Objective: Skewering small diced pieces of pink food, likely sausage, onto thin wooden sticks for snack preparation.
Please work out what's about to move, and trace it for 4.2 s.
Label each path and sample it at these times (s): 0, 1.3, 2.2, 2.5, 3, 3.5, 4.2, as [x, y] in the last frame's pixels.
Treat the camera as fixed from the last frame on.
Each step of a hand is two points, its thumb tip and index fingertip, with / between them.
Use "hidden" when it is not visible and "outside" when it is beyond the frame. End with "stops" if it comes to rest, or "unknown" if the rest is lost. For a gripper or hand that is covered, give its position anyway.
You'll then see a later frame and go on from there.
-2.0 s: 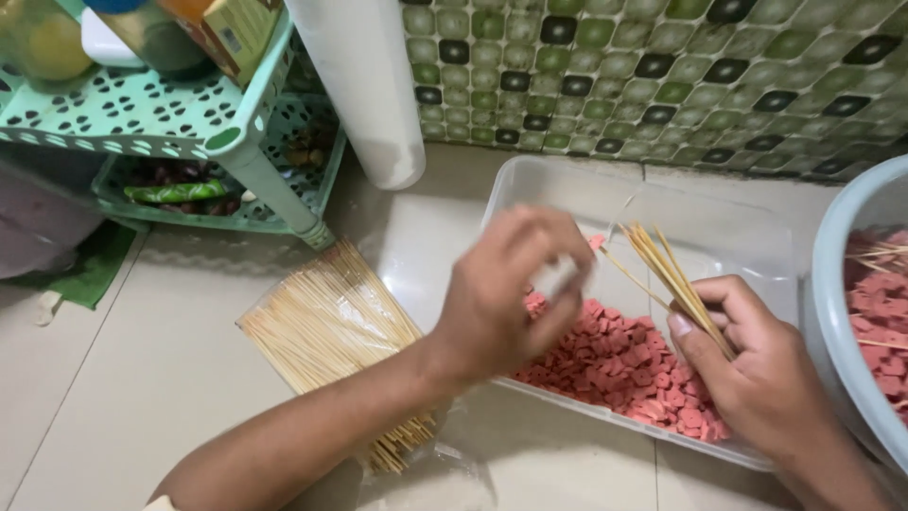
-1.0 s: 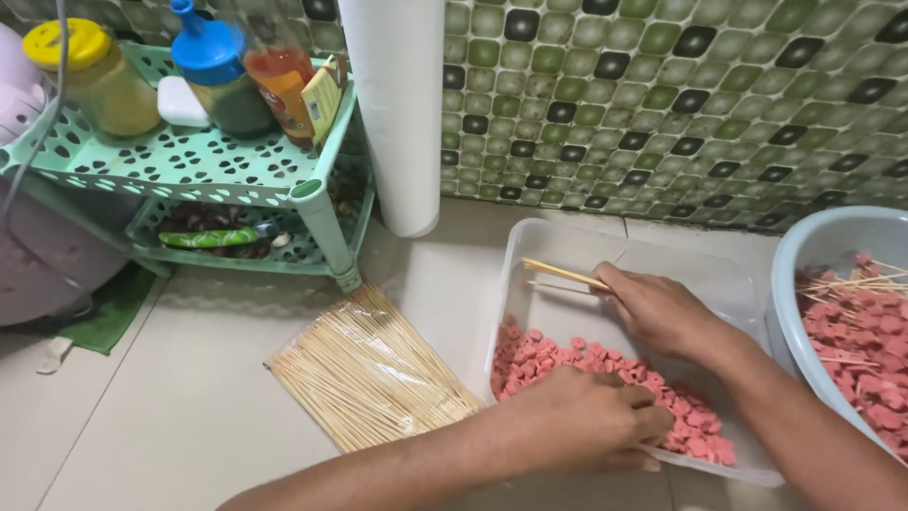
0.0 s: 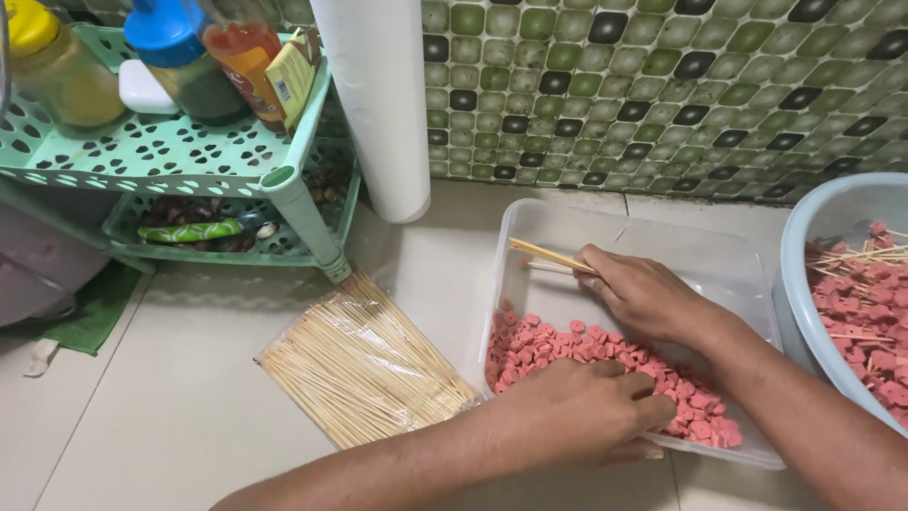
bundle of wooden skewers: [575, 264] [612, 306] [662, 284] [676, 288] [663, 292] stops
pink sausage piece: hidden hidden [625, 353] [619, 283] [595, 254] stops
left hand: [645, 445]/[639, 412] [562, 348]/[581, 329] [617, 372]/[623, 347] [620, 301]/[626, 275] [592, 258]/[605, 249] stops
right hand: [588, 281]/[590, 281] [645, 340]/[621, 319] [674, 318]/[662, 291] [673, 326]/[667, 302] [668, 330]/[662, 313] stops

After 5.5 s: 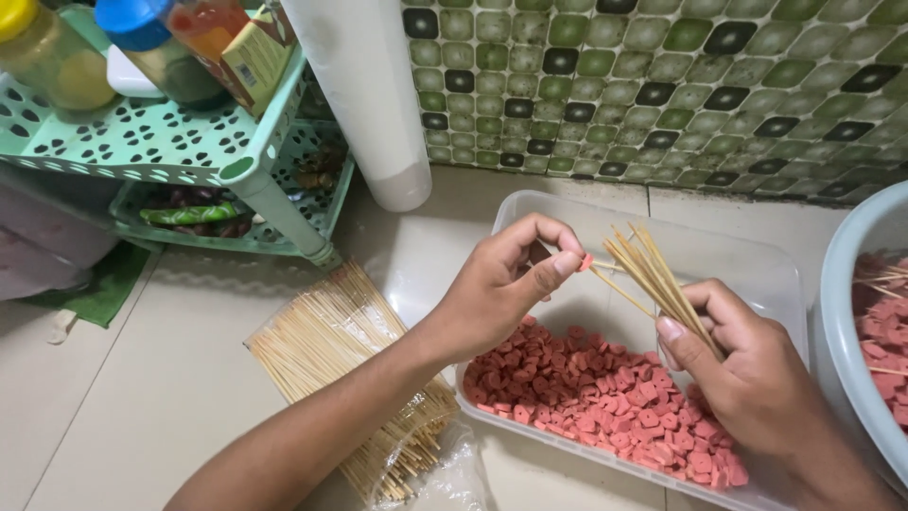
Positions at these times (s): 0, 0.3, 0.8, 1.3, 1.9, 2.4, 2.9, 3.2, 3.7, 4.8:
bundle of wooden skewers: [667, 292] [669, 277] [625, 274] [576, 242] [568, 249] [575, 246] [565, 245] [565, 245] [601, 272] [616, 307]
pink sausage piece: [587, 263] [590, 252] [550, 269] [529, 260] [507, 250] stops
thin wooden skewer: [629, 297] [627, 296] [576, 314] [561, 293] [546, 273] [554, 264] [595, 267] stops
left hand: [573, 263]/[581, 260] [568, 258]/[570, 253] [637, 466]/[648, 438] [625, 460]/[632, 443] [625, 452]/[627, 440] [623, 448]/[626, 437] [623, 447]/[623, 435] [625, 445]/[625, 437] [570, 336]/[566, 328] [539, 347]/[568, 341]
right hand: [669, 336]/[656, 320] [676, 320]/[660, 326] [643, 311]/[648, 321] [601, 258]/[602, 270] [587, 263]/[597, 259] [588, 257]/[600, 253] [584, 264]/[594, 265] [584, 265]/[595, 260] [634, 304]/[621, 308] [651, 338]/[655, 351]

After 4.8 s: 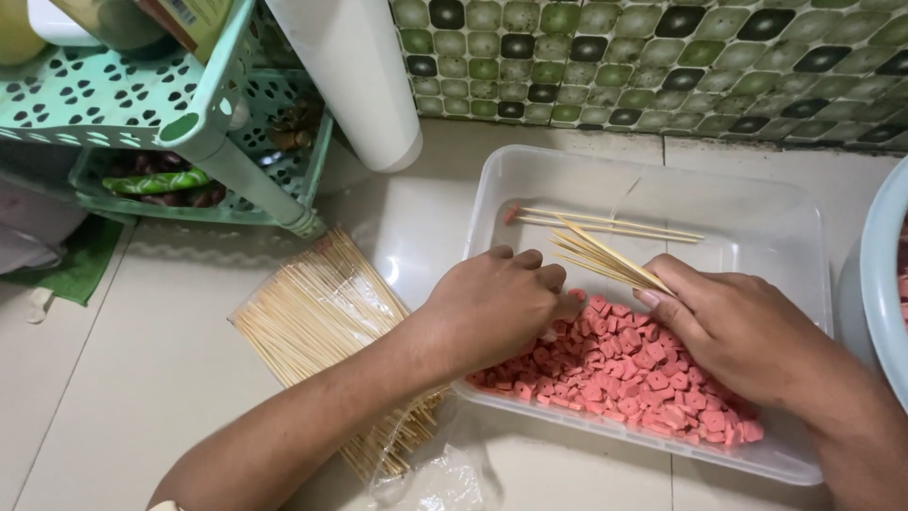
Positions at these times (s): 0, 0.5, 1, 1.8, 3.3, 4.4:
bundle of wooden skewers: [619, 265] [616, 270] [616, 270] [616, 265] [694, 224] [687, 228]
left hand: [536, 311]/[567, 304] [527, 313]/[569, 301] [547, 337]/[573, 307] [549, 340]/[573, 325] [542, 187]/[543, 178] [556, 202]/[567, 182]
right hand: [656, 297]/[661, 311] [654, 301]/[656, 315] [657, 302]/[658, 310] [657, 299]/[657, 308] [683, 267]/[686, 251] [677, 275]/[678, 266]

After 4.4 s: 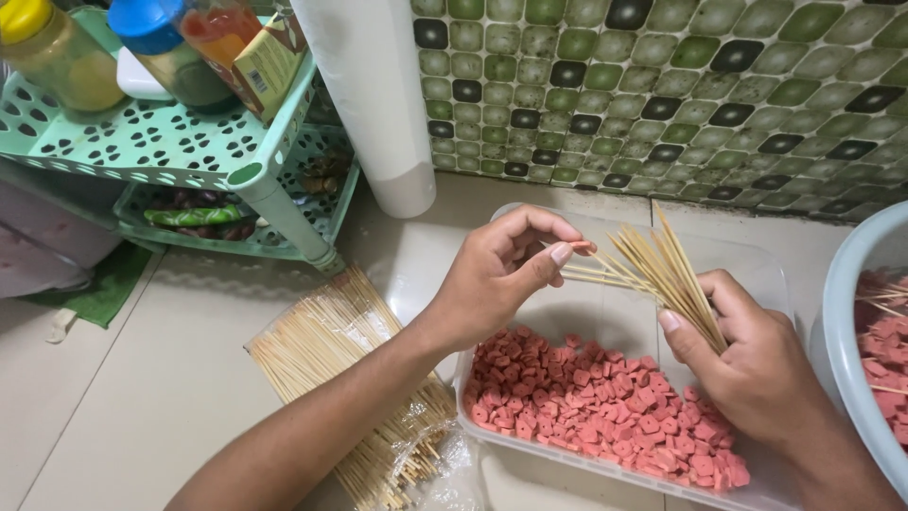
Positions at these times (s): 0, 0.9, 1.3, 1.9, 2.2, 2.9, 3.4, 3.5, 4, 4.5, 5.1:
bundle of wooden skewers: [681, 284] [679, 288] [676, 287] [671, 287] [641, 286] [565, 270] [560, 257] [558, 256] [563, 256] [565, 260] [568, 263]
pink sausage piece: [583, 247] [588, 257] [587, 261] [585, 264] [564, 280] [511, 292] [502, 270] [502, 270] [504, 268] [506, 263] [509, 258]
thin wooden skewer: [631, 277] [631, 285] [628, 289] [627, 293] [604, 294] [561, 296] [552, 279] [552, 278] [554, 276] hidden hidden
left hand: [567, 256]/[577, 239] [578, 277]/[583, 251] [572, 264]/[582, 246] [573, 265]/[578, 260] [611, 338]/[614, 354] [599, 430]/[584, 419] [599, 421]/[580, 414] [601, 418]/[580, 413] [599, 417]/[574, 413] [593, 413]/[569, 413] [593, 411]/[573, 408]
right hand: [673, 326]/[674, 317] [672, 328]/[673, 319] [670, 330]/[670, 316] [670, 324]/[664, 315] [654, 323]/[647, 323] [598, 298]/[600, 297] [577, 278]/[580, 278] [578, 275]/[579, 279] [582, 275]/[583, 273] [588, 280]/[587, 270] [594, 283]/[589, 268]

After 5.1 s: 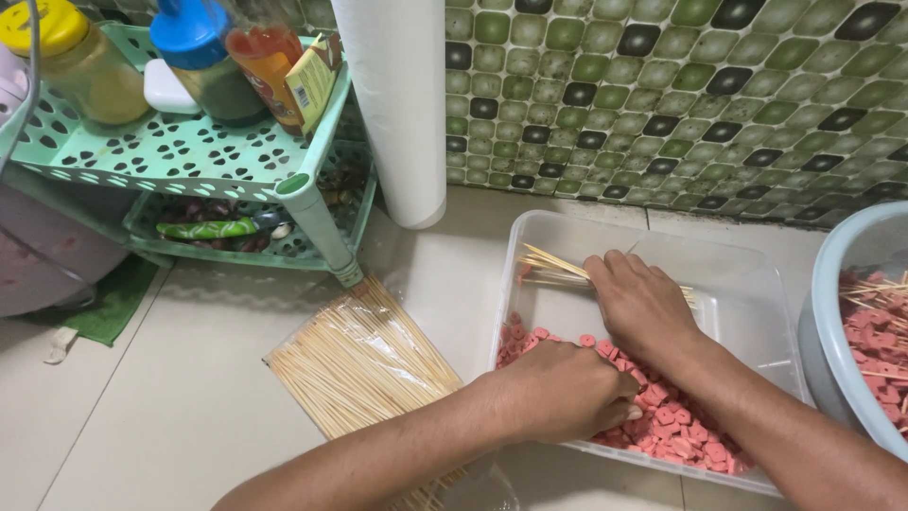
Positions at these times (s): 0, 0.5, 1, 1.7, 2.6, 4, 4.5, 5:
bundle of wooden skewers: [579, 271] [580, 270] [577, 268] [573, 270] [580, 269] [632, 325] stops
left hand: [620, 407]/[599, 406] [617, 405]/[596, 408] [620, 407]/[598, 406] [617, 404]/[599, 408] [623, 389]/[601, 386] [556, 377]/[589, 381] [575, 372]/[593, 359] [561, 375]/[590, 357]
right hand: [604, 289]/[598, 275] [605, 288]/[601, 276] [599, 285]/[596, 278] [585, 290]/[588, 288] [595, 292]/[600, 283] [669, 365]/[661, 353] [669, 359]/[659, 352] [672, 353]/[660, 346]

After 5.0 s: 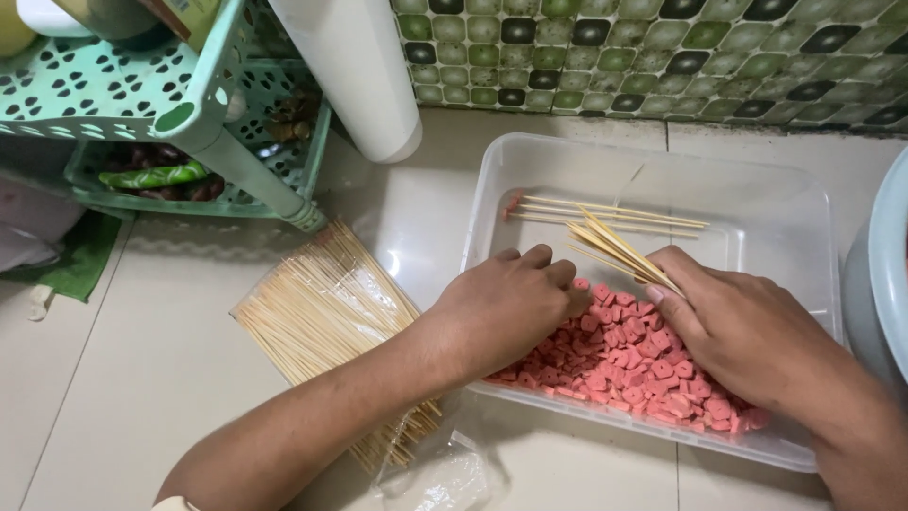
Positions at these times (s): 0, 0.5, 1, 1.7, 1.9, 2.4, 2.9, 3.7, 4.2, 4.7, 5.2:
bundle of wooden skewers: [630, 258] [638, 254] [655, 244] [687, 225] [695, 227] [688, 240] [689, 241] [692, 239] [684, 225] [647, 236] [565, 219]
pink sausage piece: hidden hidden hidden [605, 313] [602, 217] [582, 185] [584, 194] [588, 202] [572, 199] [549, 224] [497, 242]
thin wooden skewer: hidden hidden hidden [642, 219] [645, 218] [638, 235] [637, 236] [641, 240] [628, 232] [606, 249] [553, 248]
left hand: [536, 322]/[571, 301] [530, 318]/[566, 294] [539, 320]/[558, 305] [575, 314]/[593, 308] [589, 234]/[611, 210] [566, 198]/[585, 172] [579, 211]/[593, 185] [574, 207]/[581, 201] [557, 190]/[563, 190] [609, 395]/[617, 397] [611, 392]/[586, 378]
right hand: [667, 295]/[656, 286] [667, 290]/[668, 287] [673, 287]/[653, 254] [685, 269]/[675, 244] [685, 271]/[683, 243] [679, 283]/[676, 256] [678, 283]/[673, 256] [680, 282]/[677, 258] [683, 271]/[676, 255] [660, 275]/[653, 260] [598, 253]/[607, 246]

